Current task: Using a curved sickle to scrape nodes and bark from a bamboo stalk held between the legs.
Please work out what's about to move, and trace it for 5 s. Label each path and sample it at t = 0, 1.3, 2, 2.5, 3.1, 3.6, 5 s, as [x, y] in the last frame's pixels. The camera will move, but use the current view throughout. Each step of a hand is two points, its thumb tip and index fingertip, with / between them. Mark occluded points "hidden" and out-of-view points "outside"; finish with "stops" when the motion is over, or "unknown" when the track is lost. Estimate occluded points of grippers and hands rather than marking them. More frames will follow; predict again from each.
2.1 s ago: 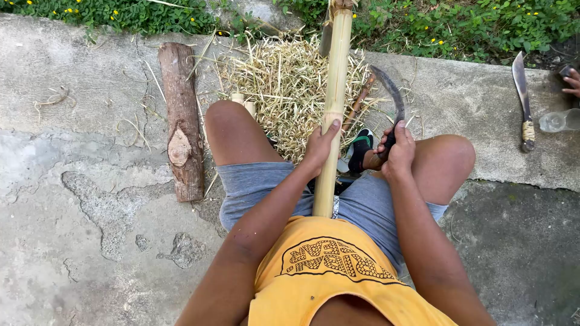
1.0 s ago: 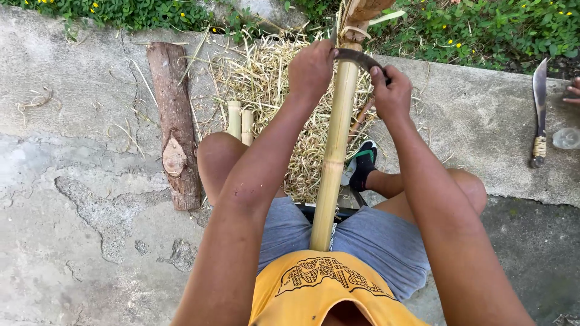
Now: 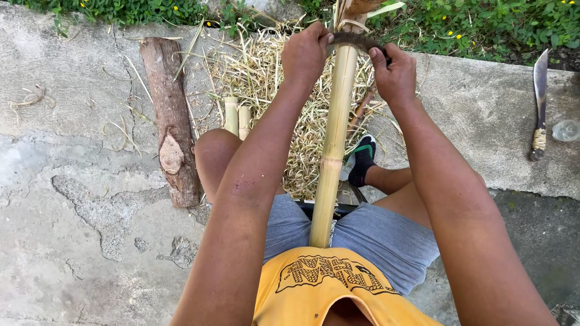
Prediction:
curved sickle with dark handle: [356, 40] [350, 102] [338, 209] [375, 142] [349, 95] [350, 80] [349, 78]
left hand: [331, 33]/[326, 36] [324, 97]/[319, 101] [310, 213]/[307, 211] [302, 160]/[301, 152] [322, 73]/[325, 86] [316, 58]/[321, 68] [319, 55]/[326, 67]
right hand: [371, 47]/[381, 61] [365, 110]/[371, 118] [355, 217]/[358, 216] [392, 169]/[400, 163] [385, 108]/[381, 94] [386, 86]/[384, 78] [378, 79]/[377, 74]

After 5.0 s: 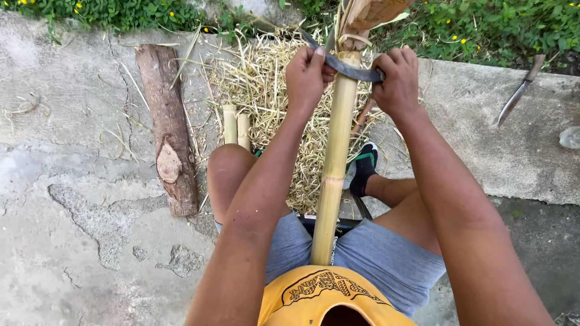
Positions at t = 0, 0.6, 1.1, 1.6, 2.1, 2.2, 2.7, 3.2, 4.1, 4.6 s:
curved sickle with dark handle: [349, 72] [356, 43] [349, 72] [349, 66] [351, 74] [353, 66] [351, 73] [355, 58] [350, 77] [351, 65]
left hand: [319, 49]/[326, 60] [356, 137]/[331, 119] [347, 123]/[336, 114] [314, 49]/[323, 61] [318, 51]/[328, 65] [322, 44]/[331, 59] [317, 53]/[327, 65] [323, 45]/[331, 62] [323, 69]/[325, 84] [324, 46]/[330, 57]
right hand: [378, 72]/[377, 67] [386, 73]/[384, 68] [384, 78]/[381, 70] [385, 66]/[382, 62] [385, 76]/[383, 71] [388, 68]/[385, 64] [389, 67]/[386, 67] [389, 66]/[383, 61] [387, 81]/[385, 76] [391, 61]/[389, 63]

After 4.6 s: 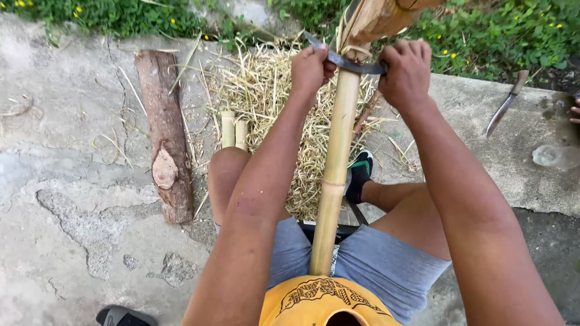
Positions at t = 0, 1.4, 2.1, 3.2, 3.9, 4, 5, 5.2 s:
curved sickle with dark handle: [350, 66] [351, 84] [350, 70] [348, 72] [356, 50] [357, 48] [367, 57] [359, 73]
long pale bamboo stalk: [335, 168] [337, 163] [338, 156] [338, 156] [338, 156] [338, 156] [338, 165] [337, 165]
left hand: [324, 46]/[330, 57] [353, 134]/[345, 128] [319, 53]/[328, 64] [321, 55]/[328, 66] [327, 21]/[331, 36] [326, 28]/[331, 43] [352, 138]/[347, 129] [352, 137]/[347, 130]
right hand: [388, 63]/[386, 64] [385, 87]/[385, 83] [389, 66]/[388, 68] [384, 75]/[381, 72] [387, 57]/[382, 51] [385, 61]/[381, 55] [392, 75]/[388, 69] [392, 83]/[388, 76]

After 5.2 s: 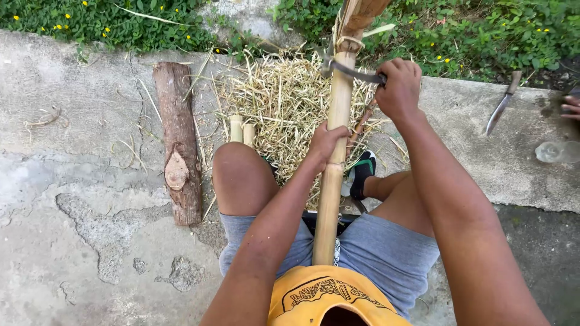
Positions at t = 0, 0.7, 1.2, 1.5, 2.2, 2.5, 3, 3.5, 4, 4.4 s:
curved sickle with dark handle: [353, 73] [345, 73] [346, 74] [347, 57] [351, 56] [356, 63] [352, 76] [348, 76] [347, 72] [350, 59]
left hand: [348, 132]/[344, 127] [319, 59]/[326, 68] [320, 63]/[327, 72] [323, 47]/[331, 54] [320, 40]/[328, 50] [316, 101]/[298, 100] [352, 131]/[341, 123] [319, 61]/[326, 75] [319, 61]/[326, 73] [321, 45]/[330, 56]
right hand: [385, 81]/[380, 75] [380, 67]/[378, 69] [381, 71]/[378, 70] [385, 59]/[380, 58] [384, 68]/[377, 63] [384, 78]/[381, 71] [386, 79]/[383, 77] [384, 69]/[382, 72] [384, 65]/[382, 66] [391, 55]/[385, 55]

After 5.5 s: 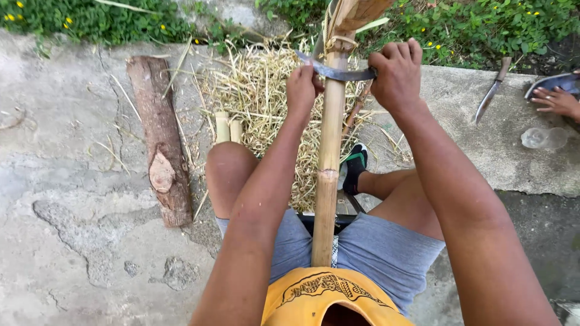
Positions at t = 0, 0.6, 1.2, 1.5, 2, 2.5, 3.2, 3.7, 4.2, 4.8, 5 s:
curved sickle with dark handle: [340, 75] [343, 56] [344, 48] [344, 64] [343, 45] [354, 57] [348, 78] [347, 59] [344, 71] [347, 70] [347, 59]
left hand: [310, 63]/[319, 74] [312, 44]/[321, 55] [310, 31]/[319, 39] [314, 54]/[321, 62] [310, 36]/[318, 45] [355, 140]/[329, 124] [317, 65]/[322, 80] [313, 48]/[321, 57] [314, 63]/[321, 73] [317, 61]/[325, 66] [315, 51]/[323, 58]
right hand: [380, 66]/[375, 70] [389, 51]/[381, 53] [389, 44]/[381, 43] [387, 53]/[381, 52] [387, 34]/[380, 33] [384, 80]/[379, 75] [384, 77]/[381, 74] [387, 55]/[382, 57] [389, 63]/[382, 64] [388, 57]/[385, 60] [392, 49]/[386, 50]

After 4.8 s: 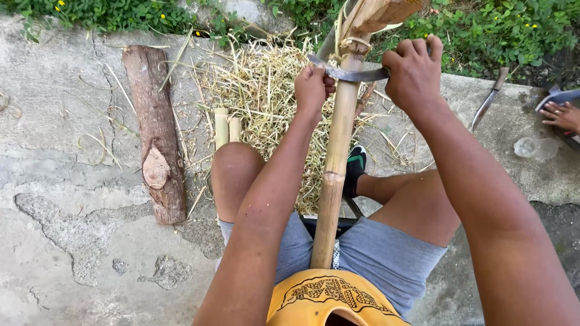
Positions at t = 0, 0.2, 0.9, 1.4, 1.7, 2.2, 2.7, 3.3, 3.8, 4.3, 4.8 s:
curved sickle with dark handle: [352, 76] [352, 66] [350, 103] [354, 102] [350, 89] [349, 78] [349, 86] [349, 78] [348, 64] [358, 104] [356, 99]
long pale bamboo stalk: [336, 161] [336, 161] [337, 170] stops
left hand: [322, 66]/[330, 72] [320, 55]/[328, 64] [358, 169]/[332, 147] [348, 164]/[335, 149] [322, 73]/[327, 85] [320, 60]/[327, 70] [322, 74]/[327, 85] [320, 65]/[330, 71] [319, 52]/[323, 61] [353, 176]/[332, 155] [340, 127]/[323, 121]
right hand: [394, 66]/[390, 69] [397, 58]/[392, 58] [380, 120]/[377, 112] [392, 109]/[389, 104] [390, 90]/[386, 89] [393, 75]/[388, 76] [395, 77]/[389, 78] [392, 70]/[388, 73] [392, 62]/[386, 60] [390, 120]/[385, 115] [393, 111]/[389, 102]

